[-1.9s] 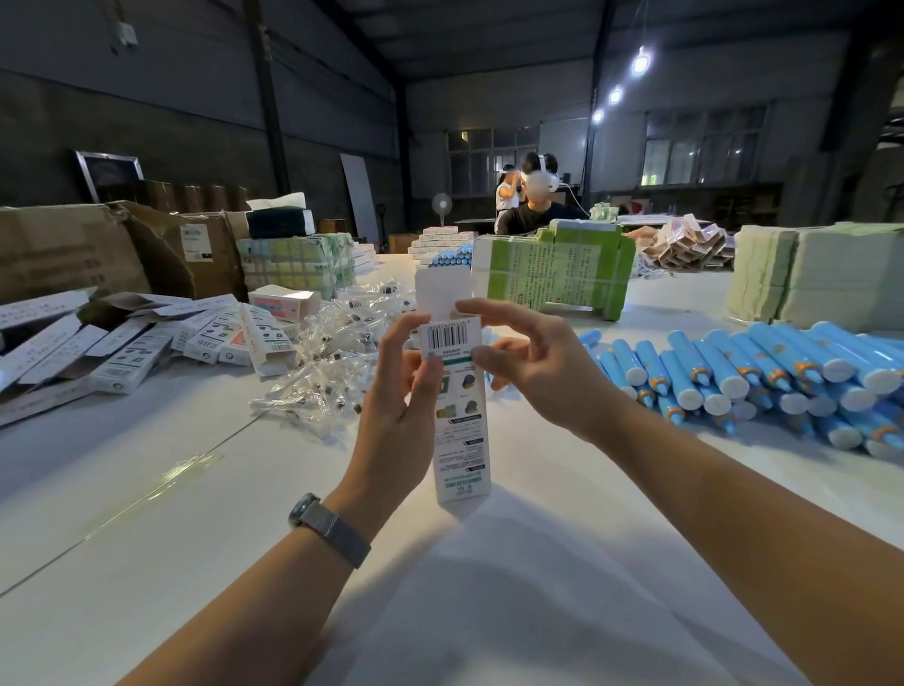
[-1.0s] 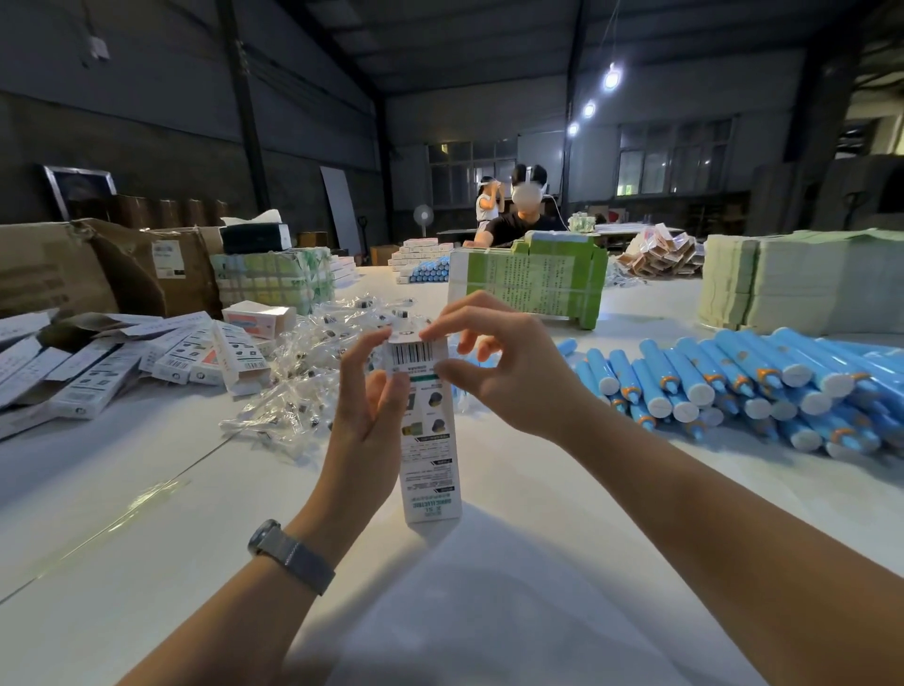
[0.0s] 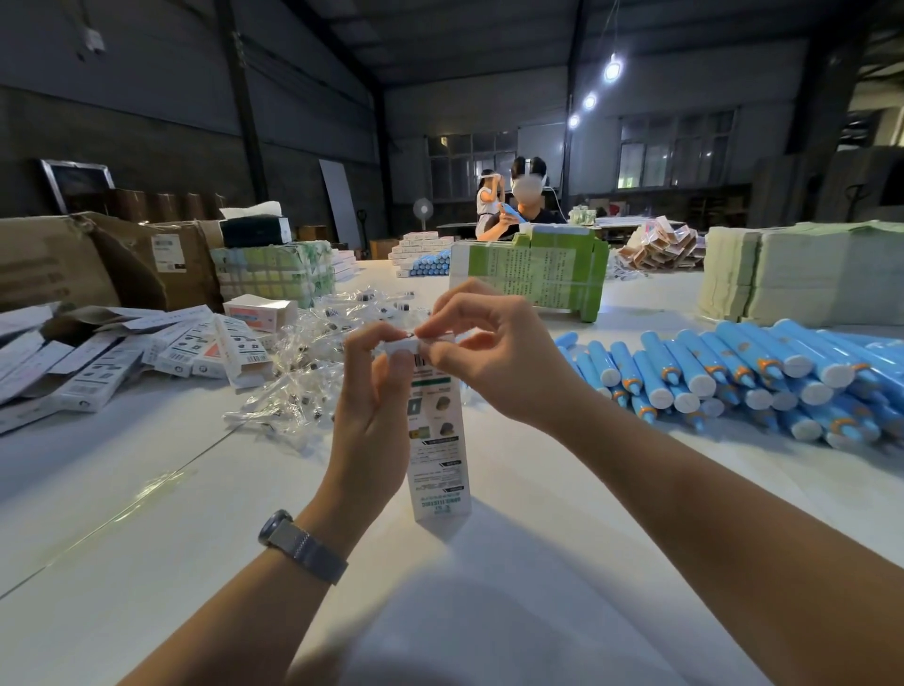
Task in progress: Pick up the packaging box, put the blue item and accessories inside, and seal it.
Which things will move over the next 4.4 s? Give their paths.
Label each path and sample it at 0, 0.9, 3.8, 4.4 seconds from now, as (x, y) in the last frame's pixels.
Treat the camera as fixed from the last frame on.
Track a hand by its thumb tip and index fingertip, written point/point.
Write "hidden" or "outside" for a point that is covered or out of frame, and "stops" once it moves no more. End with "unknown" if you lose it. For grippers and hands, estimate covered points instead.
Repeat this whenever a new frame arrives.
left hand: (403, 349)/(409, 343) (423, 363)/(420, 328) unknown
right hand: (418, 343)/(417, 341) (439, 323)/(433, 339) unknown

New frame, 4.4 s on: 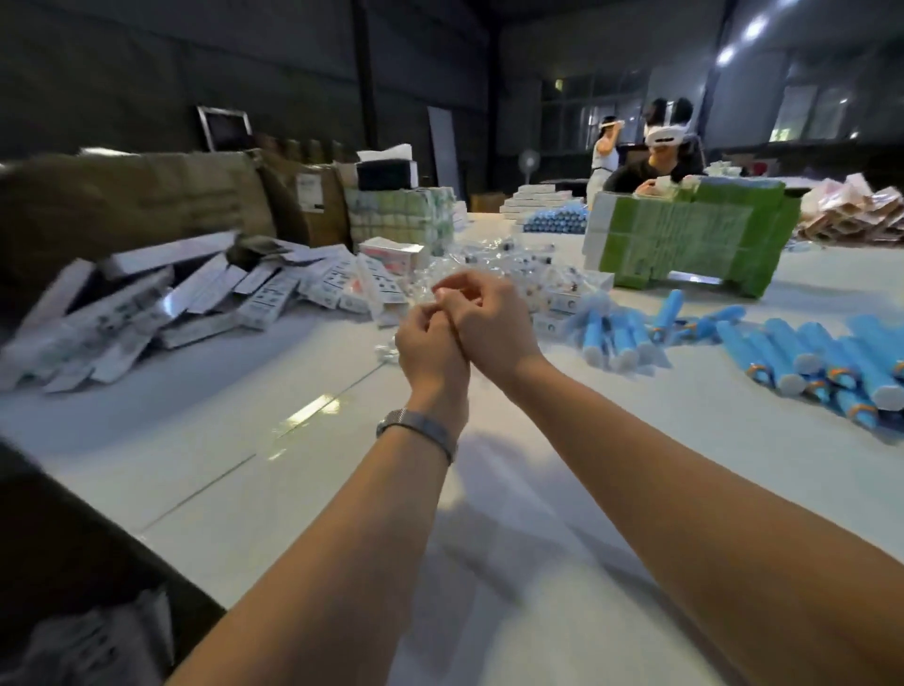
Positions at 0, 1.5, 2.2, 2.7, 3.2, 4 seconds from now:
white and pink toothbrush box: (381, 290) (525, 306) (523, 347) (513, 346) (514, 347) (531, 352)
blue electric toothbrush handle: (621, 341) (621, 341) (621, 341) (624, 348) (603, 215) (598, 186)
left hand: (447, 308)/(463, 303) (544, 214)/(508, 190) (562, 319)/(525, 285) (551, 311)/(515, 279) (550, 315)/(517, 278) (571, 324)/(530, 294)
right hand: (441, 293)/(431, 291) (510, 309)/(511, 282) (608, 350)/(620, 371) (643, 381)/(649, 362) (622, 239)/(593, 249) (559, 208)/(672, 70)

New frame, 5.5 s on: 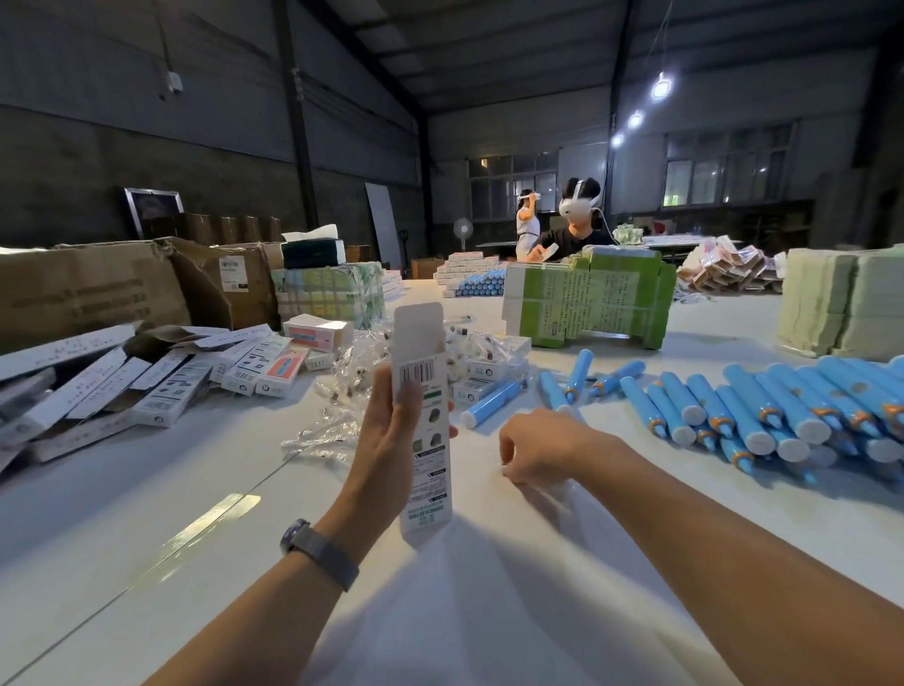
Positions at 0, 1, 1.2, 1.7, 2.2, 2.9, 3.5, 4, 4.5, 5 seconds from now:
white and pink toothbrush box: (425, 431) (446, 441) (446, 441) (435, 438) (436, 439) (433, 442) (437, 449) stops
left hand: (413, 380)/(429, 366) (449, 393)/(436, 393) (446, 385)/(435, 379) (429, 385)/(429, 363) (431, 386)/(420, 350) (431, 382)/(406, 340) (439, 385)/(408, 360) (433, 383)/(416, 366) (410, 369)/(413, 359) (419, 378)/(418, 337)
right hand: (514, 471)/(512, 467) (438, 333)/(438, 314) (432, 346)/(434, 354) (439, 377)/(448, 334) (441, 375)/(443, 330) (435, 380)/(453, 330) (437, 365)/(420, 361) (437, 365)/(427, 360) (429, 362)/(427, 362) (434, 345)/(434, 353)

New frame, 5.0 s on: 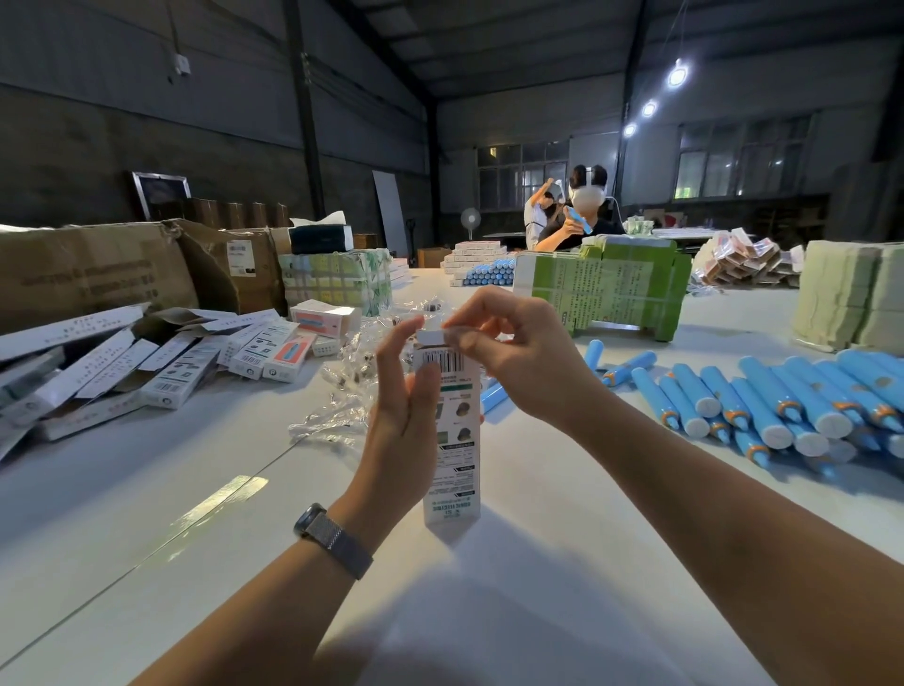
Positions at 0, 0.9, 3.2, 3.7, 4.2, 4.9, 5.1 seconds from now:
white and pink toothbrush box: (179, 372) (179, 372) (179, 372) (179, 372) (179, 372) (203, 359) (230, 341)
left hand: (431, 362)/(431, 319) (426, 361)/(431, 350) unknown
right hand: (447, 328)/(447, 336) (445, 353)/(452, 346) unknown

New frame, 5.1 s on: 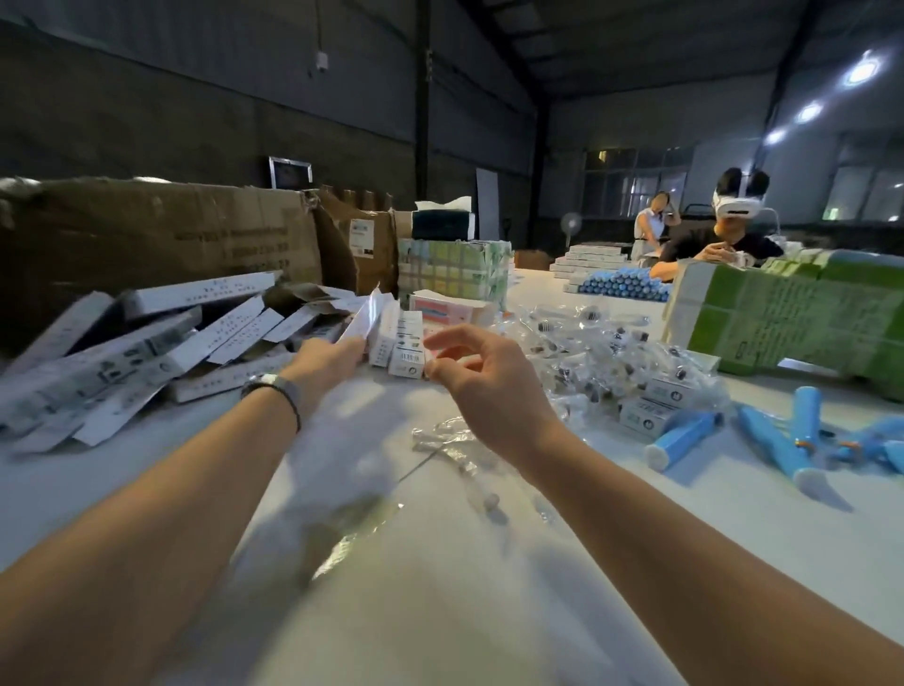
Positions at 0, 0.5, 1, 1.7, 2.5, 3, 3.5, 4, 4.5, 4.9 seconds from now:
white and pink toothbrush box: (359, 325) outside outside outside outside hidden outside outside (584, 397) (579, 395)
left hand: (359, 344)/(347, 347) (780, 545)/(793, 454) outside/(859, 448) (810, 503)/(792, 439) (833, 454)/(814, 420) (879, 451)/(894, 445) (846, 444)/(831, 417) (759, 417)/(751, 393) (568, 344)/(499, 345) (569, 349)/(495, 338)
right hand: (429, 360)/(420, 343) (705, 407)/(710, 323) outside/(840, 407) outside outside outside outside (784, 341)/(774, 331) (641, 421)/(626, 385) (578, 479)/(577, 487)

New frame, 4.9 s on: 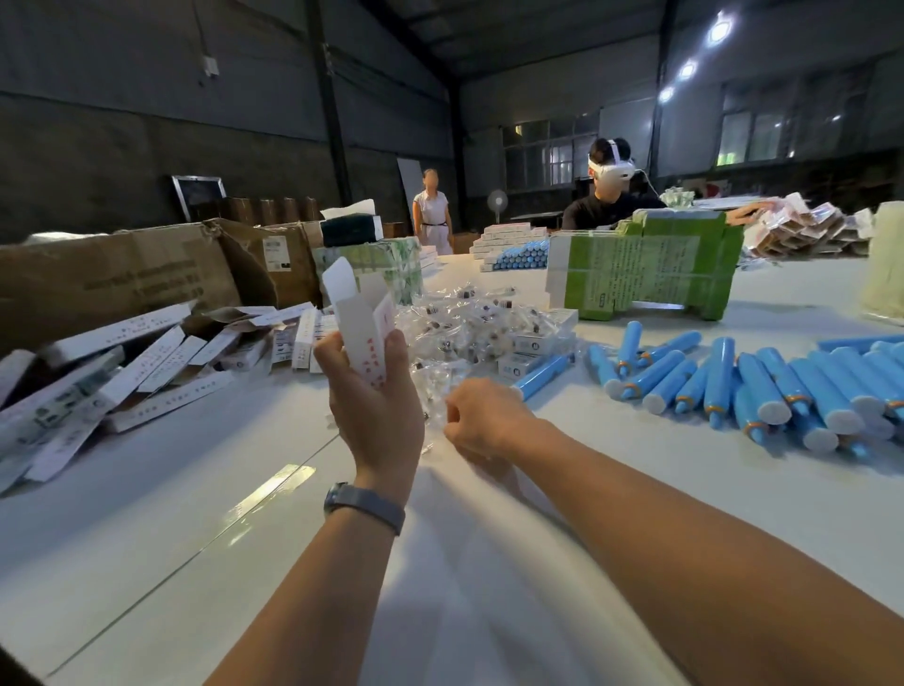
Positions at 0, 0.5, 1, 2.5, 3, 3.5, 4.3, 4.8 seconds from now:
white and pink toothbrush box: (370, 354) (470, 370) (528, 422) (517, 414) (508, 410) (513, 411) (524, 414) (533, 420)
brush head in clear wrapper: (439, 410) (548, 275) (543, 297) hidden hidden hidden hidden hidden
left hand: (392, 326)/(346, 328) (483, 352)/(455, 346) (491, 349)/(499, 342) (528, 365)/(499, 357) (489, 352)/(485, 329) (486, 348)/(483, 319) (501, 350)/(491, 316) (504, 352)/(511, 318)
right hand: (450, 419)/(452, 426) (590, 281)/(569, 258) (545, 257)/(554, 200) (531, 315)/(501, 304) (524, 344)/(520, 289) (521, 345)/(529, 288) (516, 340)/(541, 225) (512, 328)/(519, 311)

